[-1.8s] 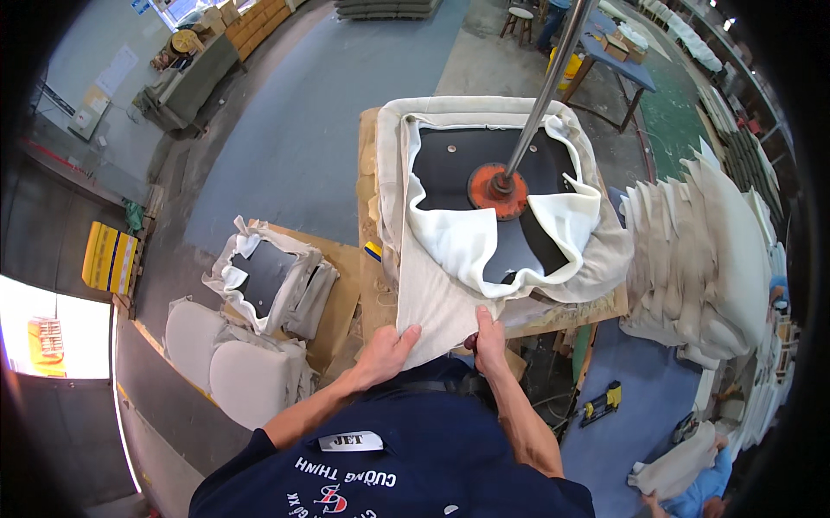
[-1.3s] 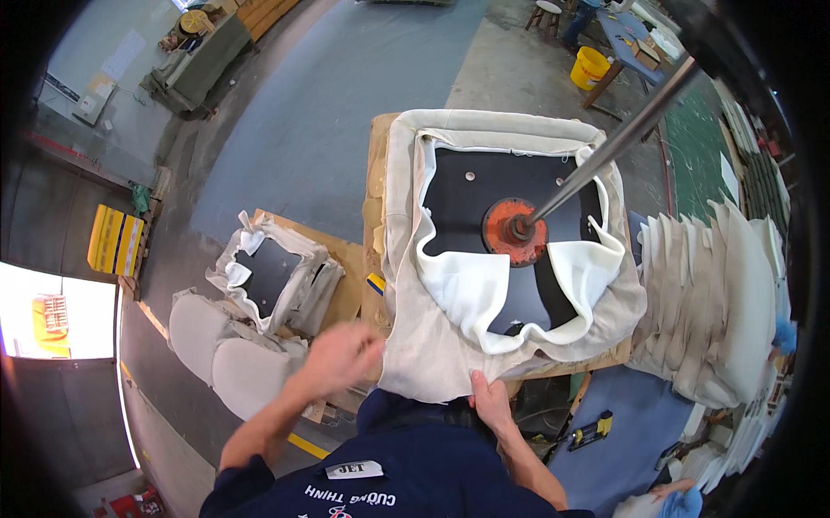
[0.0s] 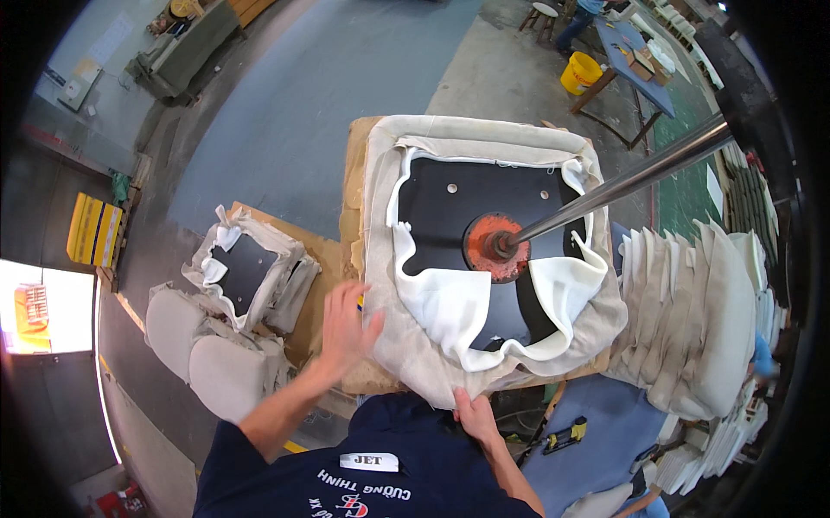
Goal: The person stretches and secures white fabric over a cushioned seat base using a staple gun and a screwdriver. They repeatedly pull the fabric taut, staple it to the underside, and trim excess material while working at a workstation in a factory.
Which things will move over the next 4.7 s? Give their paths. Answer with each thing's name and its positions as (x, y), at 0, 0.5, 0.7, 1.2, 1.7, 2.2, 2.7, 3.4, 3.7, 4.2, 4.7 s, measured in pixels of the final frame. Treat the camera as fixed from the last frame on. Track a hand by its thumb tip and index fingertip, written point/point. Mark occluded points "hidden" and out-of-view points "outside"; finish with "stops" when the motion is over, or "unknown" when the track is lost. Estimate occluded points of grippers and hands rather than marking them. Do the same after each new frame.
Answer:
seat cushion with beige fabric cover: (488, 256) (488, 261) (491, 268) (496, 270) (494, 263) (503, 266) (510, 275) (525, 280) (515, 283) (521, 279) (508, 275)
left hand: (374, 309)/(361, 284) (393, 347)/(385, 360) (382, 354)/(380, 364) (336, 328)/(337, 345) (513, 397)/(518, 398) (554, 355)/(552, 348) (552, 377)/(557, 372) (529, 381)/(522, 403) (516, 381)/(524, 396) (494, 375)/(500, 399) (484, 382)/(482, 373)
right hand: (456, 389)/(454, 413) (459, 376)/(455, 403) (455, 380)/(450, 408) (587, 365)/(585, 364) (572, 354)/(558, 361) (568, 364)/(567, 374) (569, 380)/(563, 390) (575, 387)/(560, 385) (580, 390)/(565, 391) (591, 383)/(574, 387) (554, 419)/(548, 408)

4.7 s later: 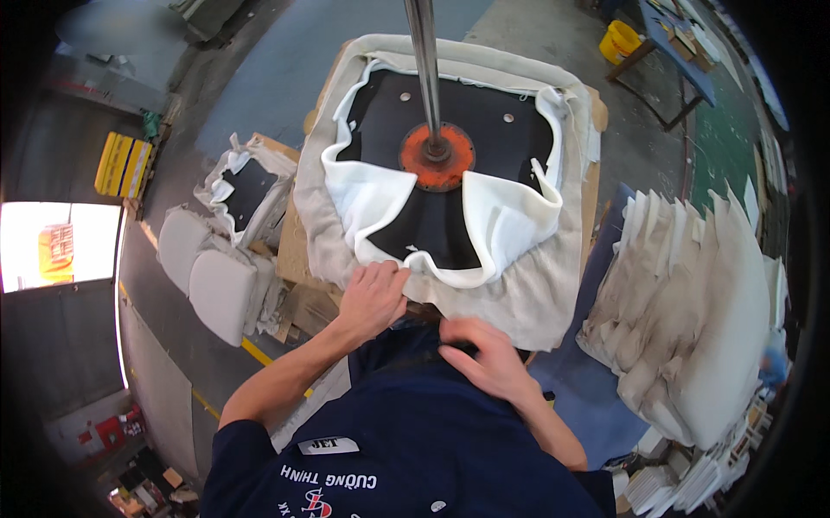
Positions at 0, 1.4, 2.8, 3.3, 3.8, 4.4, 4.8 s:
seat cushion with beige fabric cover: (441, 184) (434, 170) (419, 177) (435, 177) (439, 182) (442, 174) (445, 172)
left hand: (401, 296)/(398, 284) (412, 299)/(399, 294) (362, 289)/(372, 300) (353, 288)/(355, 308) (358, 270)/(367, 277) (341, 274)/(346, 276) (332, 270)/(338, 279)
right hand: (454, 356)/(454, 342) (440, 295)/(438, 293) (402, 292)/(390, 309) (500, 314)/(473, 302) (492, 294)/(474, 317) (510, 307)/(495, 300) (507, 308)/(496, 305)

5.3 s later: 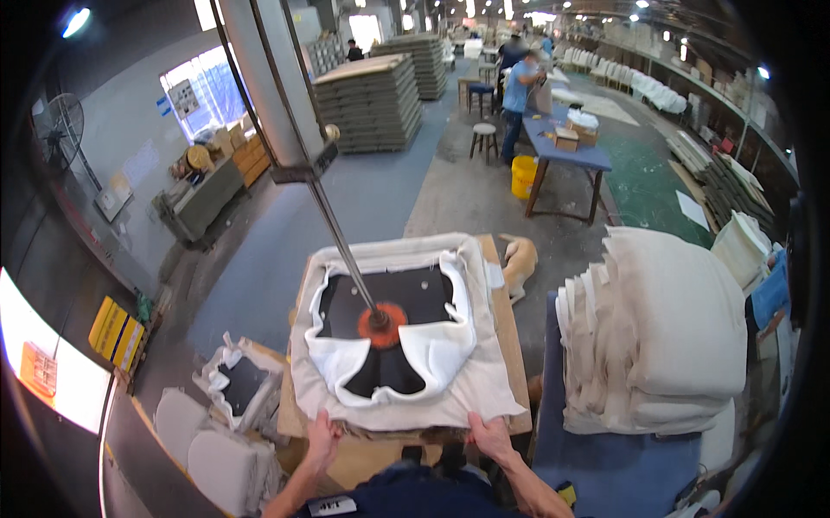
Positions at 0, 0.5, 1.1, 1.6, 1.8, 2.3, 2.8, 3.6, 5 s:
seat cushion with beige fabric cover: (393, 335) (385, 337) (435, 347) (459, 338) (432, 334) (437, 317) (419, 328) (393, 338) (381, 344)
yellow and black staple gun: (565, 495) (565, 495) (557, 503) (549, 510) outside (458, 415) (426, 398) (476, 425) (469, 409)
left hand: (320, 412)/(327, 427) (411, 414)/(407, 379) (425, 387)/(430, 370) (455, 412)/(453, 395) (413, 381)/(416, 368) (418, 361)/(413, 355) (394, 359)/(392, 351) (434, 378)/(419, 372) (417, 378)/(402, 377)
right hand: (469, 417)/(469, 442) (434, 419)/(444, 413) (531, 507)/(548, 509) (547, 507)/(565, 509) outside (444, 438)/(469, 405) (420, 414)/(437, 397) (459, 431)/(461, 411) (444, 409)/(444, 394)

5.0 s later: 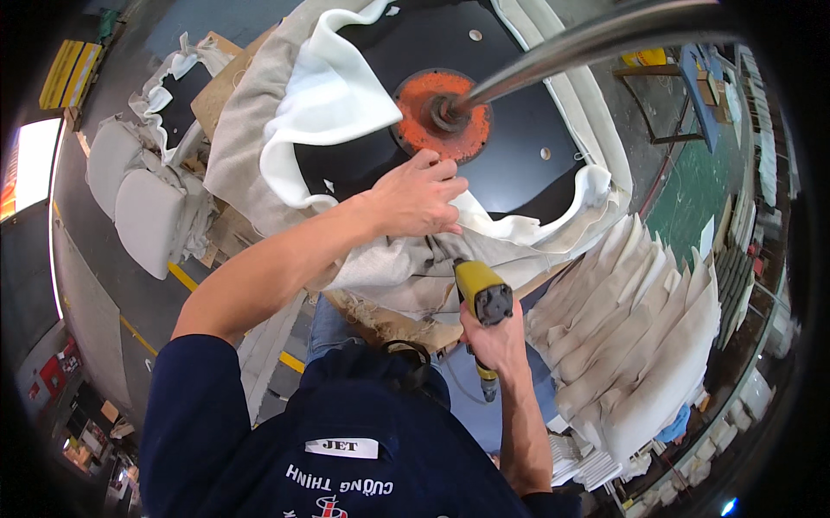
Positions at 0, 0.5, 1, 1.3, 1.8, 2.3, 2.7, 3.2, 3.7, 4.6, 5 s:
seat cushion with beige fabric cover: (421, 142) (430, 146) (463, 155) (455, 144) (437, 141) (461, 151) (473, 155) (468, 148) (464, 145) (445, 132) (447, 130)
yellow and black staple gun: (484, 304) (488, 304) (485, 325) (489, 317) (486, 297) (480, 274) (521, 304) (553, 245) (556, 238) (537, 266) (527, 268)
left hand: (452, 235)/(430, 218) (431, 240)/(412, 226) (456, 245)/(452, 223) (461, 242)/(456, 233) (448, 248)/(446, 242) (445, 246)/(442, 239) (472, 231)/(470, 210) (510, 215)/(516, 202) (491, 226)/(497, 196) (496, 218)/(501, 201) (487, 211)/(491, 202)
right hand: (465, 309)/(472, 275) (472, 306)/(476, 293) (469, 329)/(471, 309) (471, 326)/(473, 309) (476, 309)/(484, 270) (485, 297)/(492, 265) (507, 303)/(508, 285) (539, 260)/(536, 255) (540, 251)/(538, 249) (521, 270)/(522, 267) (513, 275)/(513, 268)

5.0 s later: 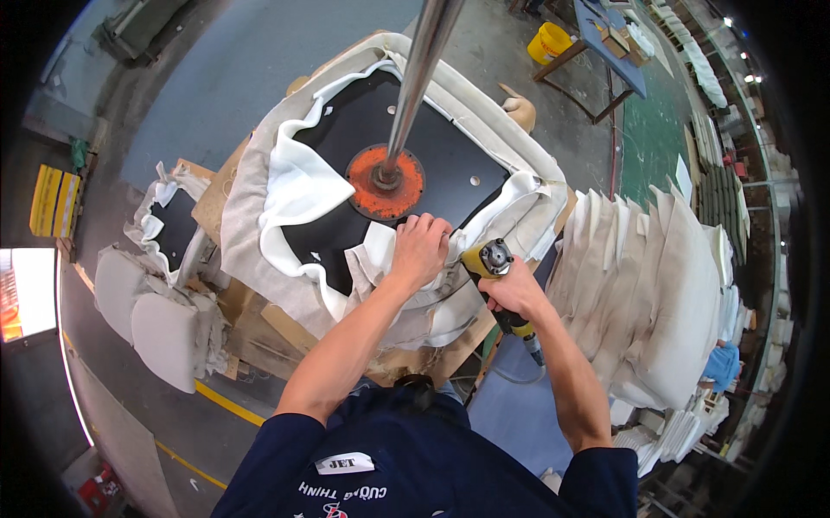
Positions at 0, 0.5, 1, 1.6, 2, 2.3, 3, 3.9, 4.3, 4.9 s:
seat cushion with beige fabric cover: (389, 192) (380, 196) (383, 207) (412, 202) (421, 192) (418, 191) (428, 179) (412, 174) (420, 165) (413, 165)
yellow and black staple gun: (493, 272) (492, 288) (492, 271) (434, 339) (433, 338) (416, 327) (420, 307) (443, 310) (457, 304) (443, 276)
left hand: (445, 242)/(445, 234) (375, 266)/(373, 245) (382, 278)/(360, 250) (408, 282)/(399, 262) (419, 266)/(427, 256) (421, 241)/(435, 225) (449, 219)/(459, 213) (405, 275)/(396, 268) (432, 213)/(424, 225) (429, 205)/(425, 215)
right hand: (482, 282)/(483, 277) (476, 296)/(479, 292) (486, 286)/(484, 274) (422, 351)/(447, 316) (419, 344)/(446, 322) (401, 335)/(432, 314) (402, 320)/(441, 296) (431, 315)/(450, 298) (443, 307)/(456, 296) (438, 288)/(454, 266)

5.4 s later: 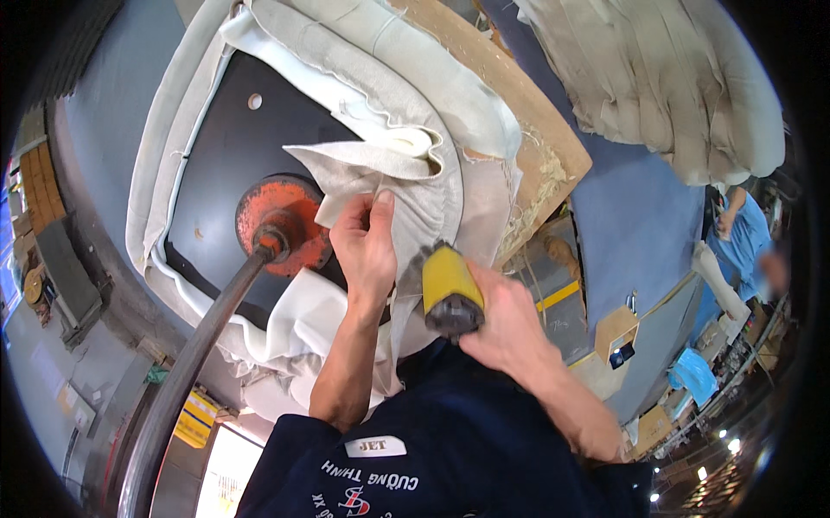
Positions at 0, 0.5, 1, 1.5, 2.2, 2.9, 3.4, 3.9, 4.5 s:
seat cushion with beige fabric cover: (318, 201) (313, 199) (311, 198) (304, 196) (351, 296) (340, 254) (330, 238) (341, 269) (345, 274)
yellow and black staple gun: (449, 291) (440, 303) (432, 306) (435, 281) (528, 196) (510, 161) (498, 192) (493, 164) (534, 294)
left hand: (383, 191)/(390, 205) (400, 173)/(401, 188) (402, 161)/(398, 176) (394, 136)/(394, 144) (424, 339)/(420, 325) (372, 305)/(382, 299) (357, 298)/(367, 299) (403, 293)/(394, 288) (420, 266)/(415, 243)
right hand: (460, 315)/(455, 262) (449, 321)/(448, 268) (440, 329)/(438, 278) (447, 309)/(448, 276) (503, 221)/(500, 199) (489, 186)/(487, 182) (490, 208)/(500, 209) (489, 179)/(490, 172) (524, 311)/(518, 298)

